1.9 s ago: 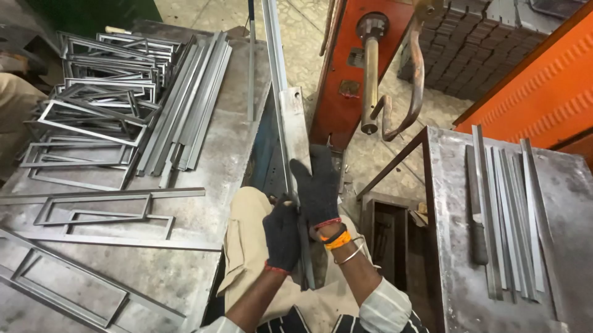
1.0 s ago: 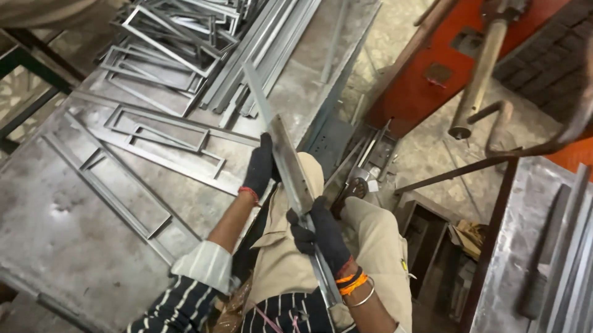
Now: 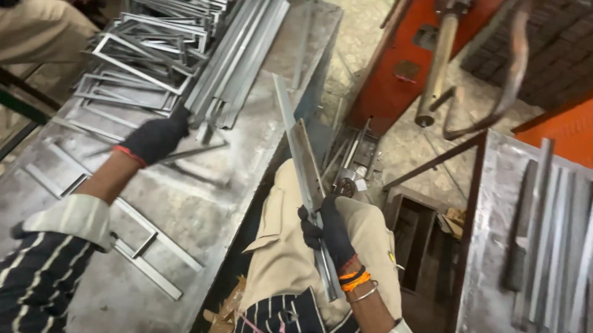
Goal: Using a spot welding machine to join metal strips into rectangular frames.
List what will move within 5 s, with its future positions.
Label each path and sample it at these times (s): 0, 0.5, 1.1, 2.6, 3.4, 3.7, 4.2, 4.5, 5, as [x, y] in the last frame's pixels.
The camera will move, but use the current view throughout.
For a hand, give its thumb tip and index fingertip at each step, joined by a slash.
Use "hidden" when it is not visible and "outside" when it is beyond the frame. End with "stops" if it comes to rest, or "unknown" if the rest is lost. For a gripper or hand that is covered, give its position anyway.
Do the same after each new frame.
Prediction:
flat metal gauge plate with rod: [309, 168] [330, 160] [362, 189] hidden hidden hidden hidden hidden [319, 191]
long metal strip: [304, 183] [324, 171] [358, 183] [468, 177] [492, 114] [499, 125] [433, 209] [430, 214] [308, 153]
rectangular metal frame with rail: [181, 150] [277, 121] [343, 159] [505, 145] [529, 78] [537, 89] [470, 203] [466, 210] [301, 139]
left hand: [181, 130]/[187, 116] [259, 79]/[257, 55] [324, 112]/[326, 98] [430, 152]/[433, 147] [452, 98]/[447, 104] [454, 106]/[448, 111] [380, 208]/[387, 203] [383, 217]/[390, 213] [278, 152]/[279, 150]
right hand: [328, 195]/[301, 217] [340, 206]/[310, 219] [365, 215]/[350, 222] [456, 218]/[424, 223] [488, 140]/[462, 151] [498, 153]/[469, 170] [395, 267]/[393, 245] [399, 276]/[403, 252] [322, 203]/[331, 213]

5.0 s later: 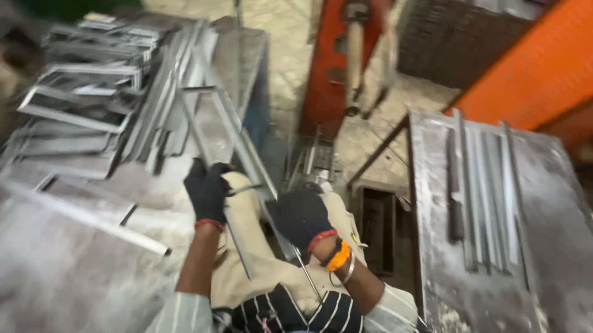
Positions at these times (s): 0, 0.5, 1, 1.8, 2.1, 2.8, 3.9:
flat metal gauge plate with rod: [267, 190] [206, 223] [268, 186] [273, 193] [276, 195] [276, 195] [280, 145]
long metal strip: [248, 157] [70, 243] [44, 235] hidden hidden hidden hidden
rectangular metal frame with rail: [220, 139] [30, 249] [33, 239] hidden hidden hidden hidden
long metal strip: hidden hidden hidden hidden hidden [207, 105] [268, 112]
left hand: [221, 163]/[222, 161] [39, 271]/[22, 278] [183, 152]/[175, 145] [210, 151]/[205, 144] [205, 151]/[195, 138] [196, 153]/[190, 152] [268, 166]/[277, 175]
right hand: [272, 200]/[283, 208] [221, 240]/[227, 256] [265, 204]/[263, 197] [272, 208]/[270, 201] [275, 210]/[275, 199] [275, 213]/[274, 202] [277, 164]/[287, 161]

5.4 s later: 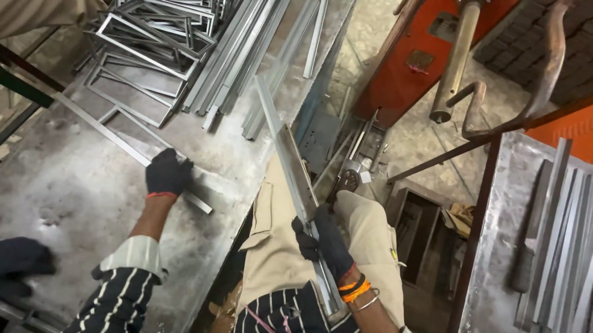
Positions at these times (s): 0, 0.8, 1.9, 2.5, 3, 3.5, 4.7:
flat metal gauge plate with rod: [298, 174] [324, 171] hidden hidden hidden hidden hidden
rectangular metal frame with rail: [141, 143] [181, 168] [382, 150] [550, 234] outside outside outside
long metal strip: [296, 190] [325, 192] [384, 184] [490, 231] [519, 201] [529, 171] [540, 113]
left hand: [193, 163]/[177, 151] [180, 179]/[179, 172] [345, 124]/[345, 94] [417, 175]/[419, 130] [439, 155]/[445, 114] [447, 141]/[451, 119] [473, 90]/[472, 95]
right hand: [322, 204]/[298, 232] [347, 200]/[320, 218] [368, 215]/[357, 211] [443, 259]/[408, 270] [458, 234]/[425, 247] [467, 221]/[435, 234] [505, 147]/[478, 160]

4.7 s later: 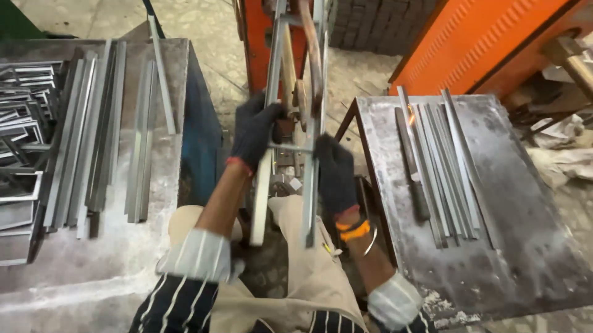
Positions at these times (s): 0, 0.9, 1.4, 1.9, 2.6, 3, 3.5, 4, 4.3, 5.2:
flat metal gauge plate with rod: hidden [308, 223] [207, 226] [145, 298] [233, 227] [226, 235] [219, 244] [206, 202] [214, 167] [140, 259]
rectangular metal frame with rail: [295, 85] [279, 240] hidden outside outside outside hidden hidden hidden hidden
long metal strip: [315, 111] [306, 231] [162, 235] outside outside hidden hidden hidden hidden hidden
long metal strip: hidden hidden hidden hidden [129, 146] [123, 154] [147, 201] [179, 159] [205, 157] [156, 267]
left hand: [279, 106]/[283, 108] [263, 224]/[269, 209] [155, 228]/[156, 230] outside [136, 209]/[129, 208] [130, 216]/[122, 220] [153, 225]/[164, 220] [199, 219]/[215, 229] [224, 250]/[230, 243] [112, 240]/[136, 235]
right hand: [322, 140]/[314, 157] [298, 274]/[295, 252] [222, 256]/[241, 260] [169, 306]/[180, 324] [231, 234]/[228, 228] [222, 244]/[218, 233] [216, 253]/[214, 249] [208, 224]/[222, 219] [210, 183]/[225, 169] [186, 268]/[173, 313]

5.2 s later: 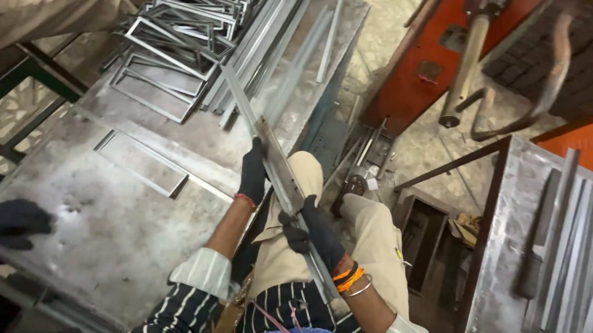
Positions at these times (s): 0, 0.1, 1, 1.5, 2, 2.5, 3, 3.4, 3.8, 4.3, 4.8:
flat metal gauge plate with rod: [281, 166] [281, 169] [317, 165] [336, 170] [389, 182] hidden hidden hidden hidden hidden hidden
rectangular metal frame with rail: [142, 163] [142, 163] [180, 142] [312, 131] [382, 149] [488, 181] [529, 156] [528, 172] [557, 127] [563, 75] [565, 102]
long metal strip: [280, 180] [280, 184] [319, 180] [350, 170] [414, 181] [497, 213] [547, 186] [534, 202] [586, 159] [574, 113] [578, 139]
left hand: [255, 140]/[269, 147] [246, 146]/[253, 157] [171, 106]/[170, 90] [289, 80]/[289, 49] [357, 89]/[359, 99] [427, 171]/[432, 131] [445, 156]/[452, 116] [446, 173]/[452, 130] [454, 144]/[459, 144] [479, 98]/[478, 99] [468, 120]/[464, 123]
right hand: [309, 196]/[282, 223] [312, 194]/[291, 220] [341, 196]/[316, 220] [344, 203]/[318, 201] [388, 213]/[369, 225] [440, 251]/[416, 256] [473, 231]/[435, 248] [466, 251]/[434, 267] [501, 193]/[462, 200] [536, 137]/[494, 146] [523, 170]/[477, 183]

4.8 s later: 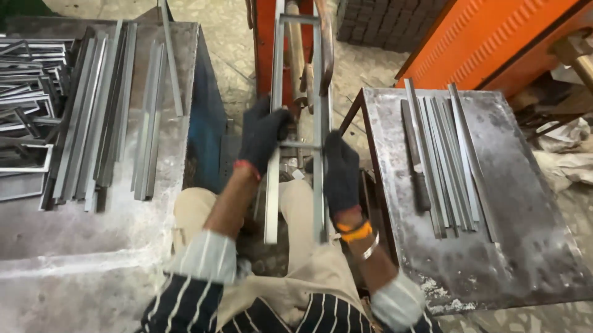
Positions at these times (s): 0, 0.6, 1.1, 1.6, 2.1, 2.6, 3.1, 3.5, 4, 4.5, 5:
flat metal gauge plate with rod: hidden hidden [284, 143] [198, 247] [206, 188] [249, 203] [247, 206] [251, 203] [237, 187] [244, 141] [189, 182]
rectangular metal frame with rail: [299, 81] [295, 178] [247, 138] [28, 240] outside stops
long metal strip: [321, 106] [317, 192] [271, 159] [71, 236] outside stops
long metal strip: hidden hidden hidden hidden hidden [145, 118] [139, 129] [155, 186] [206, 148] [239, 145] [179, 183]
left hand: [287, 108]/[287, 111] [276, 209]/[281, 192] [241, 162]/[240, 165] [65, 257]/[62, 258] [63, 276]/[35, 274] [142, 184]/[144, 185] [130, 190]/[130, 191] [143, 203]/[175, 191] [213, 170]/[221, 166] [242, 199]/[255, 208] [172, 165]/[186, 162]
right hand: [336, 132]/[317, 157] [315, 244]/[310, 225] [272, 174]/[278, 193] [210, 256]/[211, 275] [211, 222]/[203, 204] [247, 228]/[246, 210] [248, 230]/[244, 215] [252, 229]/[249, 212] [238, 208]/[245, 199] [241, 164]/[254, 149] [203, 210]/[206, 192]

